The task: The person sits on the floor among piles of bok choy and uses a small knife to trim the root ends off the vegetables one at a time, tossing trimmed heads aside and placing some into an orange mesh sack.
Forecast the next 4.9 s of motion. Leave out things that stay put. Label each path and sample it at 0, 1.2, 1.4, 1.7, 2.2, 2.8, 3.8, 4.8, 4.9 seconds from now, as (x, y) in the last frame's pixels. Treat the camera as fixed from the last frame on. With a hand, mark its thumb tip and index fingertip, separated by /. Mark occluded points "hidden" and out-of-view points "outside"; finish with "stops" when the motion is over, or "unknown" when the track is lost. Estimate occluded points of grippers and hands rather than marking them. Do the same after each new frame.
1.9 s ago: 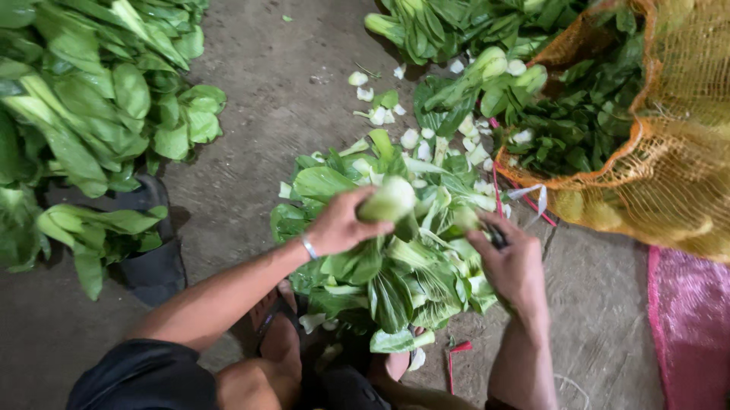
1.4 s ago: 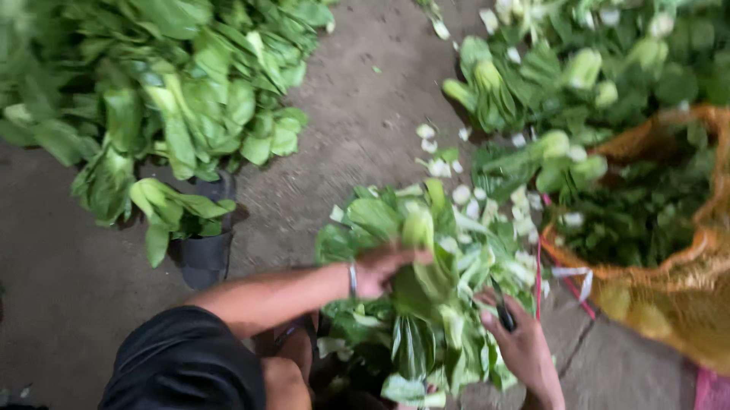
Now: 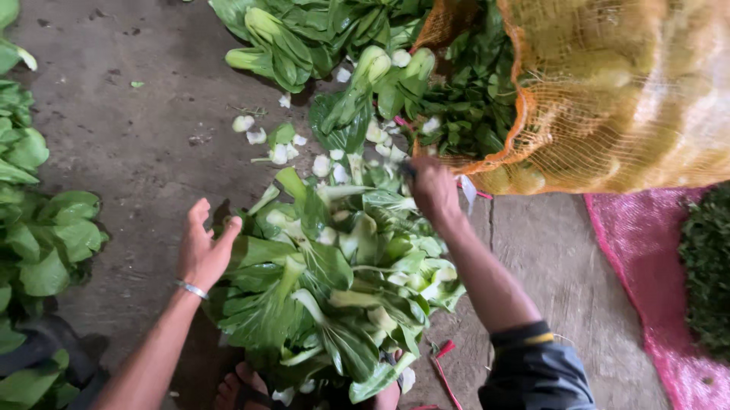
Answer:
small black-handled knife: (408, 173) (394, 273) (422, 259) (360, 269) (353, 279) (389, 253) (475, 237) (440, 218) (426, 226)
bok choy with veined leaves: (407, 82) (334, 226) (318, 221) (331, 227) (339, 237) (337, 270) (393, 213) hidden hidden
left hand: (238, 221)/(203, 199) (294, 220)/(320, 196) (292, 240)/(281, 185) (330, 277)/(302, 216) (343, 297)/(320, 235) (344, 327)/(336, 266) (253, 236)/(209, 195) outside outside
right hand: (406, 170)/(405, 166) (378, 281)/(366, 265) (390, 279)/(388, 243) (365, 280)/(380, 257) (352, 293)/(369, 266) (386, 260)/(397, 244) (428, 285)/(428, 232) (416, 233)/(413, 219) (403, 245)/(400, 227)

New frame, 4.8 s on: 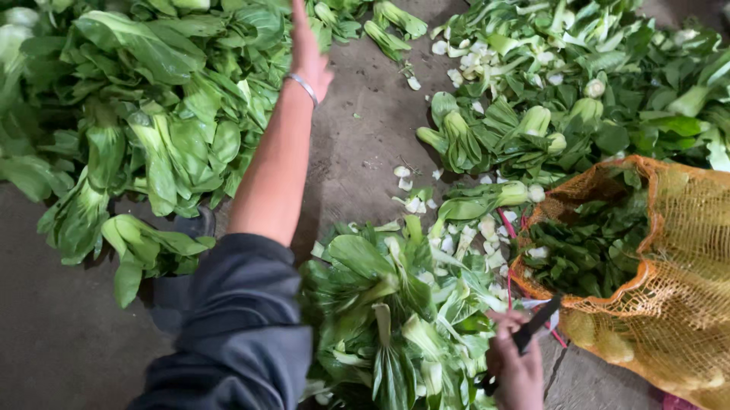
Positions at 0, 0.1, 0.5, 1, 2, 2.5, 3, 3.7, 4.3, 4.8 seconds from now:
small black-handled knife: (529, 330) (511, 331) (510, 309) (557, 252) (560, 269) (541, 280) (520, 293) outside outside (510, 398)
broad-leafed bok choy: hidden hidden hidden hidden hidden hidden (524, 262) (545, 322) (447, 360) (432, 373)
plump bok choy: hidden hidden hidden hidden hidden hidden hidden (499, 317) (456, 333) (456, 330)
thick-stemmed bok choy: hidden hidden hidden hidden hidden hidden hidden (499, 332) outside outside
orange mesh sack: (650, 273) (650, 273) (650, 273) (650, 273) (686, 274) (687, 275) (676, 286) stops
left hand: outside/(299, 16) (357, 66)/(316, 52) (374, 260)/(365, 218) (341, 256)/(333, 220) (329, 273)/(329, 247) (321, 280)/(323, 252) (330, 273)/(333, 246) (422, 277)/(423, 272) (405, 342)/(416, 315) (398, 363)/(415, 323)
right hand: (503, 330)/(502, 318) (483, 335)/(485, 320) (502, 316)/(510, 312) (572, 270)/(575, 244) (577, 288)/(574, 265) (582, 262)/(578, 245) (530, 291)/(520, 276) (561, 385)/(561, 380) outside (445, 340)/(471, 321)

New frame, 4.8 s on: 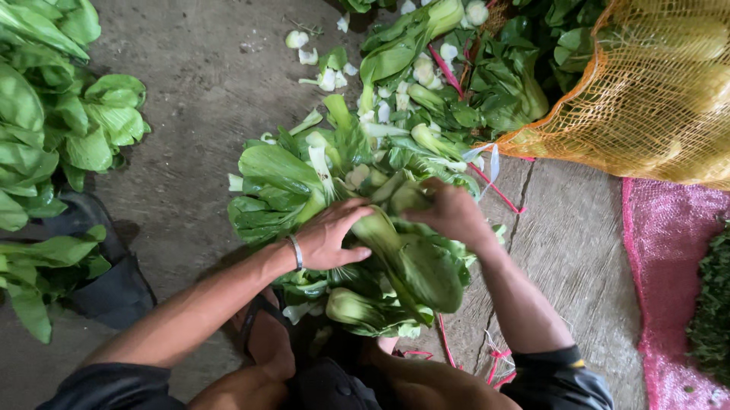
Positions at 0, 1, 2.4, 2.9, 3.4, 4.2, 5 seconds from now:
small black-handled knife: (476, 246) (385, 165) (355, 179) (458, 153) (441, 166) (417, 183) (428, 172)
broad-leafed bok choy: (399, 251) (317, 171) (328, 166) (331, 213) (292, 190) (341, 209) hidden
plump bok choy: (411, 200) (387, 239) stops
left hand: (363, 255)/(368, 210) (342, 205)/(325, 141) (350, 190)/(313, 141) (354, 233)/(321, 180) (252, 178)/(277, 134) (332, 185)/(335, 166) outside
right hand: (401, 216)/(425, 185) (384, 171)/(419, 163) (347, 183)/(378, 181) (438, 147)/(458, 163) (414, 210)/(414, 201) (425, 169)/(417, 189) (416, 188)/(414, 180)

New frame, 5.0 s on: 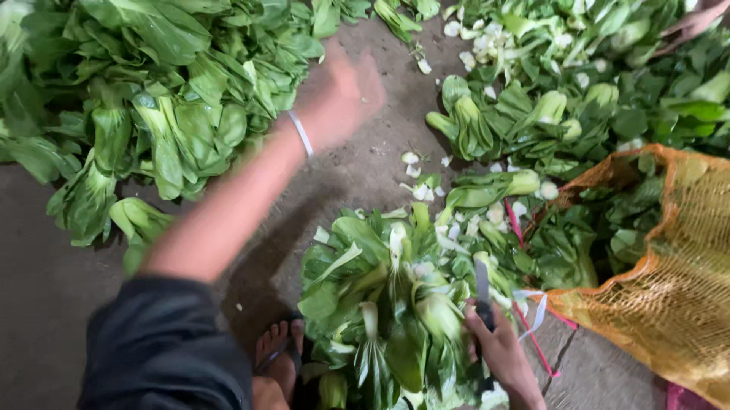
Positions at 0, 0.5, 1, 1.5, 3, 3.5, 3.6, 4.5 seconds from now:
small black-handled knife: (484, 302) (492, 308) (503, 317) (450, 328) (471, 335) (529, 326) (527, 328) (455, 312)
plump bok choy: (443, 328) (439, 321) (469, 302) (467, 292) (451, 305) (485, 319) (480, 321) hidden
left hand: (354, 86)/(330, 77) (396, 275)/(387, 263) (449, 336)/(460, 284) (436, 333)/(448, 262) (425, 341)/(429, 278) (414, 290)/(405, 284) (419, 296)/(402, 253) (368, 296)/(380, 296)
right hand: (470, 311)/(467, 304) (432, 343)/(460, 309) (459, 330)/(471, 311) (447, 334)/(467, 334) (445, 340)/(455, 308) (486, 342)/(491, 300) (487, 340)/(493, 303) (437, 320)/(434, 308)

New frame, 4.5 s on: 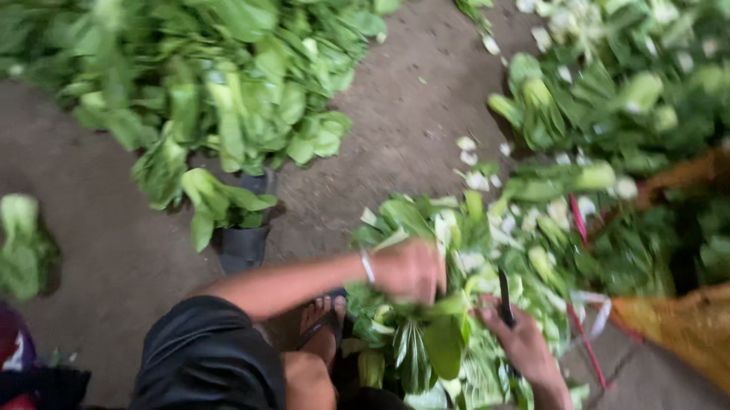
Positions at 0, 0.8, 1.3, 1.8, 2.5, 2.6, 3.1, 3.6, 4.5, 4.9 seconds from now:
small black-handled knife: (505, 307) (513, 325) (548, 325) (560, 342) (511, 322) (514, 322) (506, 335) (588, 326) (553, 338) (544, 341)
thick-stemmed bok choy: (371, 371) outside (486, 247) (534, 300) (497, 282) (496, 282) (492, 297) (480, 329) (438, 204) (433, 253)
left hand: (415, 281)/(428, 282) (365, 401)/(387, 406) (468, 251)/(472, 259) (465, 340)/(467, 303) (479, 315)/(490, 260) (478, 320)/(489, 259) (475, 321)/(486, 273) (466, 359)/(486, 305) (446, 229)/(410, 171) (445, 270)/(428, 240)
right hand: (485, 314)/(482, 301) (491, 325)/(489, 314) (513, 319)/(533, 298) (497, 329)/(550, 300) (500, 334)/(533, 326) (505, 333)/(534, 325) (500, 348)/(529, 335) (585, 325)/(594, 324) (561, 326)/(551, 328) (559, 318)/(544, 322)

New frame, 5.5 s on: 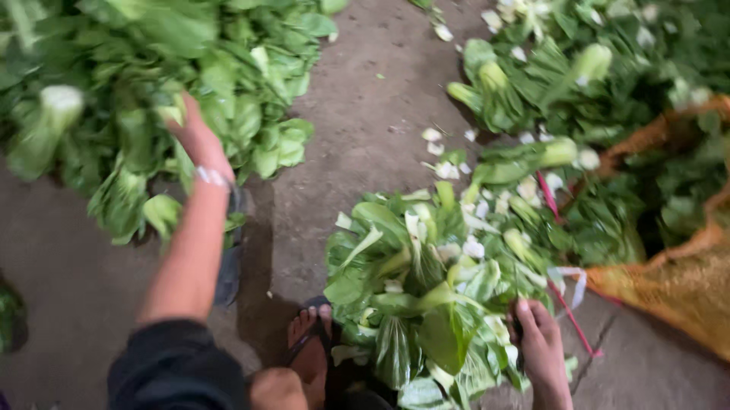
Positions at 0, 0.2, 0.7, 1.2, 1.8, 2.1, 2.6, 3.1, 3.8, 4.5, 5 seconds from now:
small black-handled knife: (516, 325) (523, 303) (539, 256) (550, 257) (526, 305) (547, 291) (530, 296) (483, 292) (471, 303) (494, 295) (504, 292)
small slender bok choy: (522, 248) (522, 248) (524, 254) (509, 238) (480, 265) (493, 271) (485, 281) (470, 269) (462, 284) (428, 263) (429, 283)
left hand: (183, 89)/(167, 98) (306, 171)/(269, 159) (326, 192)/(309, 168) (421, 249)/(422, 218) (483, 295)/(496, 239) (472, 301)/(492, 258) (480, 307)/(485, 240) (467, 298)/(471, 255) (449, 318)/(462, 286) (442, 283)/(433, 251) (431, 252)/(443, 264)
right hand: (522, 302)/(512, 313) (506, 301)/(507, 304) (529, 262)/(538, 257) (517, 263)/(518, 247) (490, 295)/(504, 274) (507, 280)/(516, 261) (491, 296)/(507, 274) (475, 298)/(496, 290) (470, 312)/(486, 297) (510, 300)/(512, 306) (500, 308)/(500, 308)

